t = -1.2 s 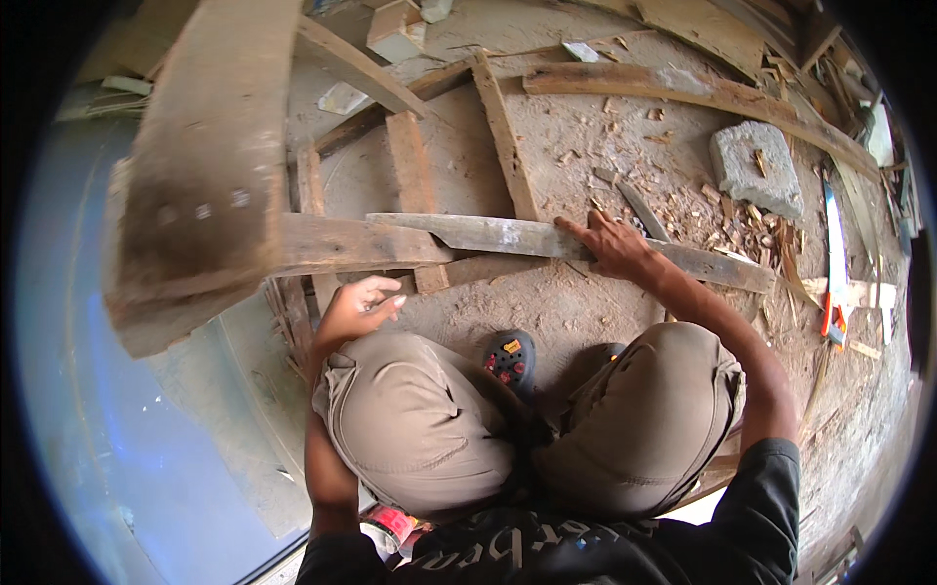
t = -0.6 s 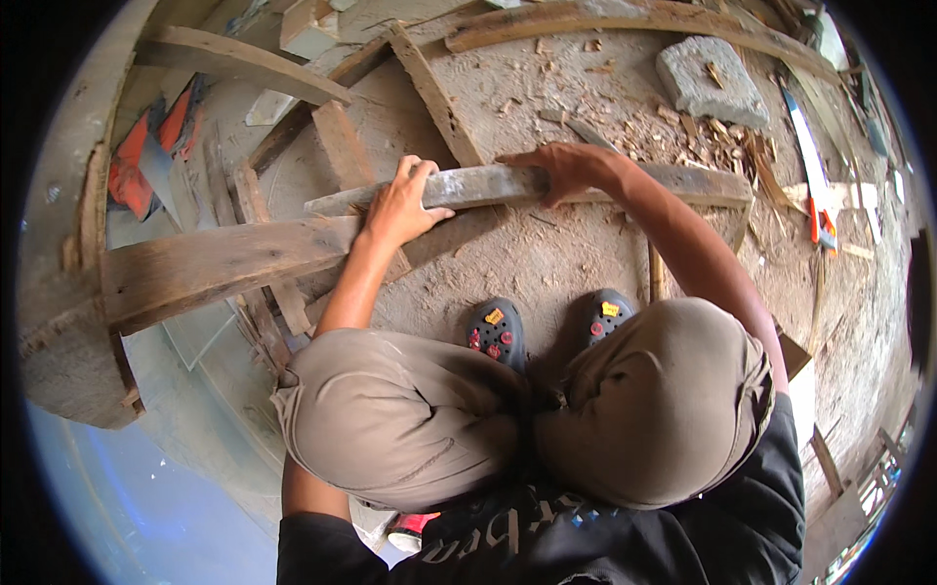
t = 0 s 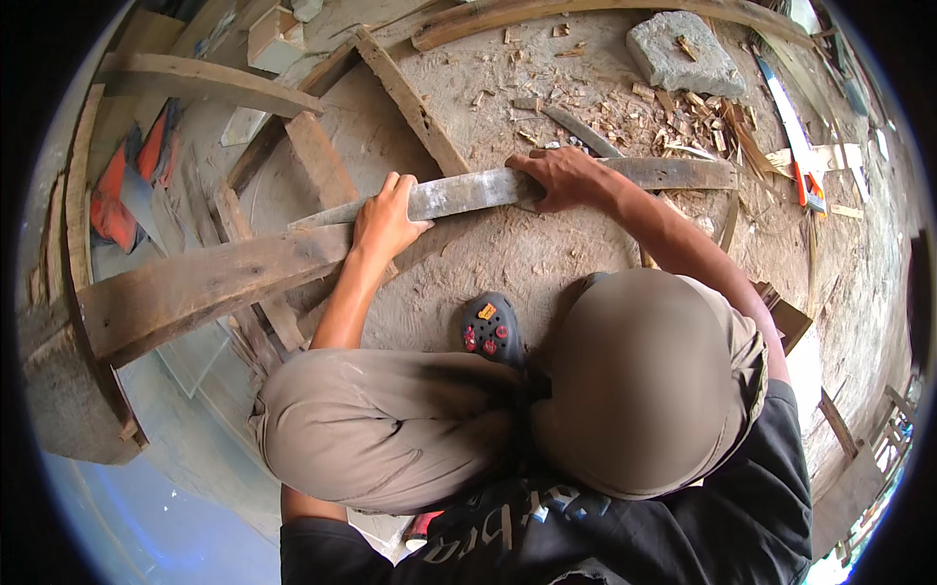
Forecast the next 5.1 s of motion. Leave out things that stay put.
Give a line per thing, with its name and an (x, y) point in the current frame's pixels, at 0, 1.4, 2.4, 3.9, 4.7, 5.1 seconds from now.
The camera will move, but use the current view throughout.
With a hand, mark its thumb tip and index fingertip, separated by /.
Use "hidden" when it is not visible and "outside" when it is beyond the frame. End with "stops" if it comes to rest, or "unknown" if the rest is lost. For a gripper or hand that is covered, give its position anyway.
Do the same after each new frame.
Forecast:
gray wooden plank with white paint patch: (524, 184) (552, 181) (533, 177) (529, 203) (541, 184) (537, 189)
machete with wooden handle: (600, 145) (655, 213) (778, 308) (755, 178) stops
left hand: (426, 223)/(414, 188) (491, 212)/(476, 169) (480, 211)/(467, 165) (446, 229)/(437, 185) (436, 217)/(429, 173) (438, 220)/(426, 173)
right hand: (533, 202)/(514, 167) (657, 271)/(679, 255) (796, 373)/(806, 363) (605, 221)/(595, 180) (593, 199)/(586, 152) (595, 193)/(586, 148)

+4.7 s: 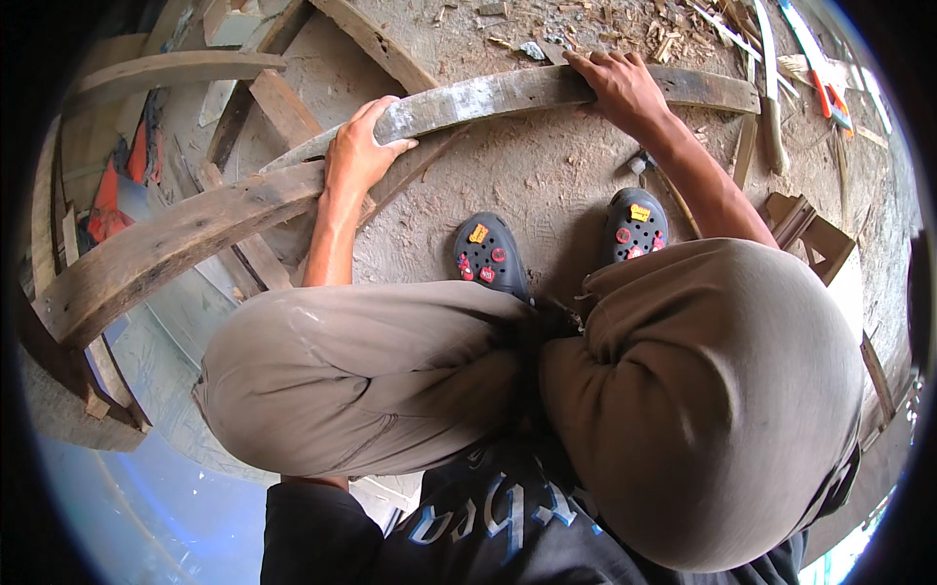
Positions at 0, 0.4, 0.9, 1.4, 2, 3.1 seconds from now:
gray wooden plank with white paint patch: (520, 91) (515, 96) (509, 95) (512, 99) (519, 106) (462, 126)
left hand: (408, 143)/(393, 99) (411, 146)/(390, 100) (419, 142)/(395, 97) (421, 145)/(399, 98) (411, 84)/(404, 74) (390, 76)/(405, 74)
right hand: (586, 104)/(567, 52) (585, 96)/(563, 45) (539, 118)/(513, 62) (537, 116)/(516, 72) (488, 109)/(517, 89) (509, 121)/(521, 83)

